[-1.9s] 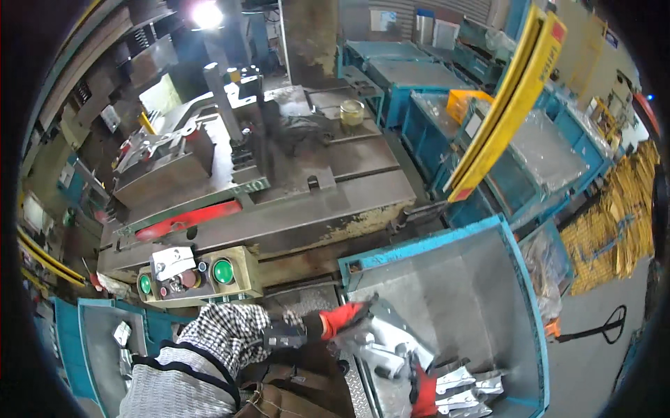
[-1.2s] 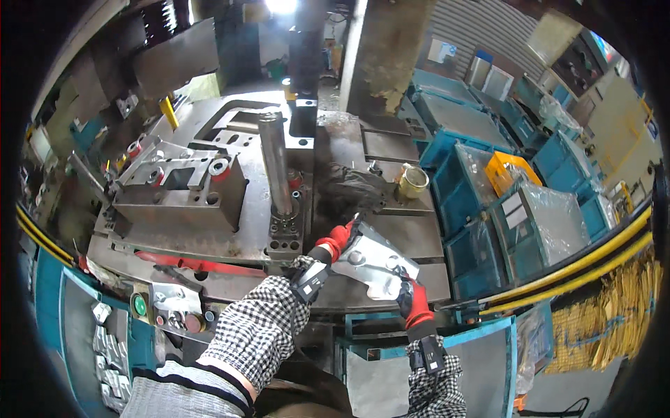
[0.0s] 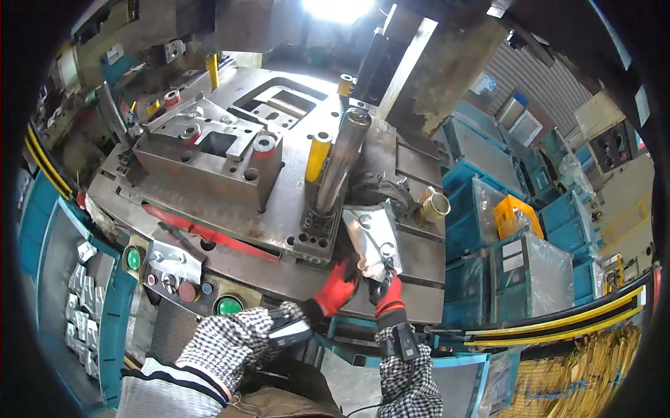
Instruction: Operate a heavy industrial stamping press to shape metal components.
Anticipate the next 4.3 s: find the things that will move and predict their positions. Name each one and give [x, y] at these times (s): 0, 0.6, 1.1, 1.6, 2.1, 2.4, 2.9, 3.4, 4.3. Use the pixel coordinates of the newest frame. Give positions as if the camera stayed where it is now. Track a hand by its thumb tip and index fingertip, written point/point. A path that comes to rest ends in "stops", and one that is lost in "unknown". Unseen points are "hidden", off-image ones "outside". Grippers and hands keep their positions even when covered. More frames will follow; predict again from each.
silver stamped metal bracket: hidden hidden [373, 227] [355, 304] [219, 104] [207, 118] [208, 123] [208, 123] hidden
left hand: [357, 275]/[353, 256] [169, 342]/[178, 330] [135, 339]/[141, 328] [110, 275]/[117, 271] [101, 272]/[108, 273] [98, 296]/[104, 299] [112, 271]/[115, 267] [136, 266]/[133, 258] [135, 264]/[134, 257]
right hand: [387, 261]/[376, 259] [388, 248]/[411, 230] [360, 256]/[402, 222] [342, 349]/[360, 297] [219, 129]/[239, 89] [209, 122]/[221, 98] [192, 166]/[204, 135] [230, 317]/[252, 298] [227, 316]/[257, 300]

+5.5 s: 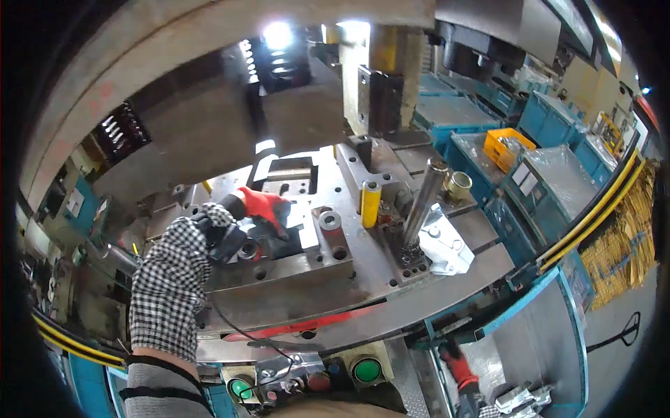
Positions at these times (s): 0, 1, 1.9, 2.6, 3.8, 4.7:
silver stamped metal bracket: [277, 222] [298, 363] [289, 366] stops
silver stamped metal bracket: hidden [437, 227] [277, 208] [258, 224] [243, 223] hidden
left hand: [276, 234]/[291, 206] [303, 380]/[298, 342] [300, 368]/[299, 338] [217, 383]/[201, 362] [237, 390]/[227, 378] [232, 382]/[229, 375]
right hand: [437, 356]/[445, 341] [444, 254]/[453, 211] [305, 243]/[280, 181] [264, 224]/[253, 200] [360, 368]/[379, 341] [361, 368]/[375, 342]

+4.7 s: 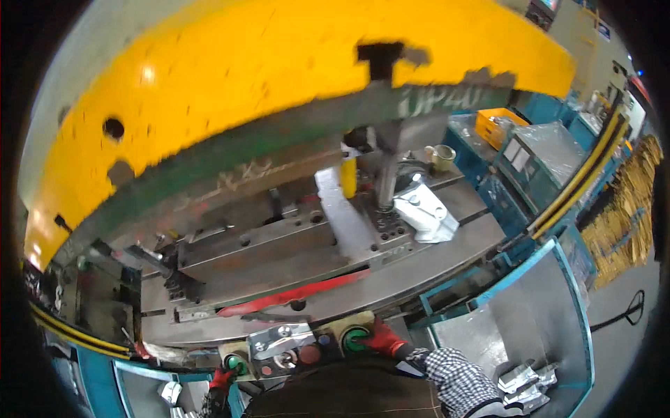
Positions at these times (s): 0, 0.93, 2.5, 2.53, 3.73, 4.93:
silver stamped metal bracket: hidden [265, 204] [292, 333] [291, 333] [281, 337] [281, 337]
silver stamped metal bracket: hidden hidden [429, 230] [416, 223] [257, 200] [243, 201]
left hand: [231, 362]/[228, 356] [267, 210]/[279, 181] [292, 336]/[300, 316] [292, 336]/[299, 315] [257, 343]/[239, 320] [239, 369]/[227, 360]
right hand: [353, 340]/[367, 315] [426, 337]/[438, 322] [429, 288]/[420, 227] [410, 291]/[402, 221] [241, 191]/[232, 172] [359, 339]/[373, 315]

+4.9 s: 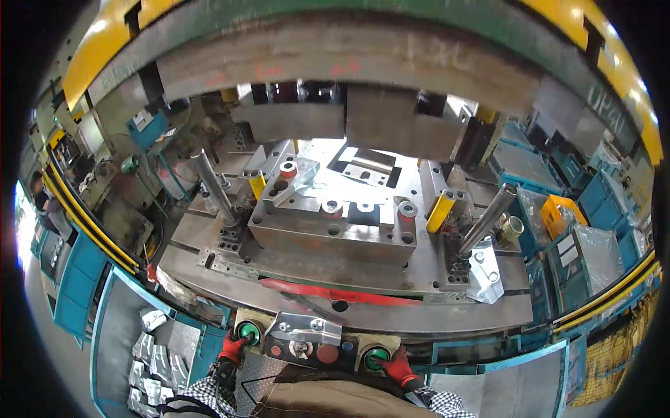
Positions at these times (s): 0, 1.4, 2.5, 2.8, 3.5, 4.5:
silver stamped metal bracket: [327, 191] [353, 198] [280, 334] [311, 326] stops
silver stamped metal bracket: hidden hidden [486, 260] [493, 261] [432, 240] [343, 199]
left hand: [246, 337]/[237, 324] [352, 211]/[370, 175] [294, 355]/[305, 310] [323, 331]/[338, 312] [311, 333]/[333, 318] [307, 330]/[319, 302]
right hand: [373, 360]/[395, 343] [398, 371]/[407, 358] [475, 284]/[492, 258] [490, 284]/[502, 261] [419, 286]/[429, 212] [340, 187]/[343, 165]

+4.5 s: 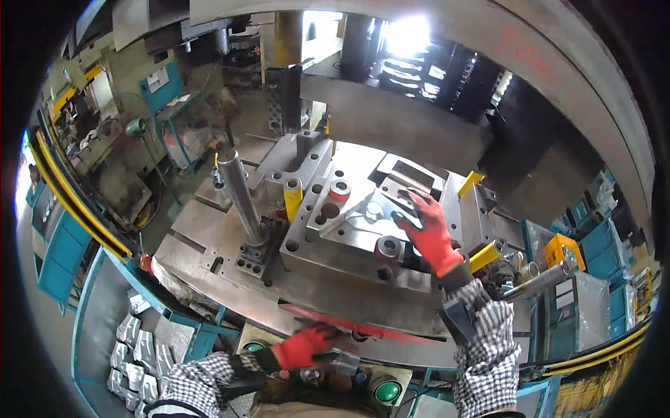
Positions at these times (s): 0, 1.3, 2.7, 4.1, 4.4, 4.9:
silver stamped metal bracket: [375, 215] [354, 204] [395, 223] [336, 355] [328, 361] [328, 361]
silver stamped metal bracket: hidden hidden hidden [502, 310] [486, 364] [388, 211]
left hand: [328, 363]/[346, 337] [247, 346]/[238, 332] [400, 249]/[419, 217] [334, 362]/[356, 346] [325, 354]/[353, 342] [327, 359]/[353, 343]
right hand: [396, 220]/[404, 195] [383, 388]/[398, 379] [434, 417]/[438, 412] [510, 351]/[529, 320] [485, 406]/[496, 343] [421, 235]/[415, 189]

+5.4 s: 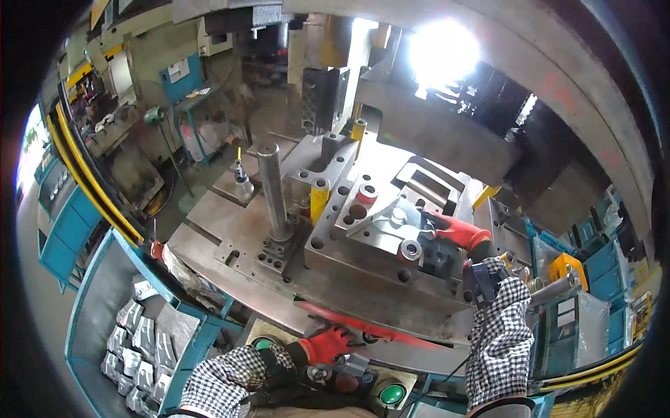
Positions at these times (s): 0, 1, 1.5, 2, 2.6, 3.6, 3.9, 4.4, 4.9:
silver stamped metal bracket: [396, 224] [398, 204] [398, 204] [398, 204] [398, 204] [426, 224] [401, 314] [340, 354] [344, 353]
left hand: [337, 363]/[360, 346] [259, 344]/[247, 324] [258, 340]/[248, 323] [257, 339]/[243, 318] [256, 338]/[252, 329] [423, 247]/[454, 216] [383, 354]/[447, 291] [333, 366]/[366, 346] [333, 364]/[367, 345]
right hand: [426, 235]/[420, 207] [390, 399]/[405, 383] [388, 396]/[407, 383] [387, 394]/[401, 380] [385, 396]/[400, 382] [479, 398]/[490, 390] [502, 348]/[514, 334] [496, 337]/[508, 319] [501, 340]/[517, 320]

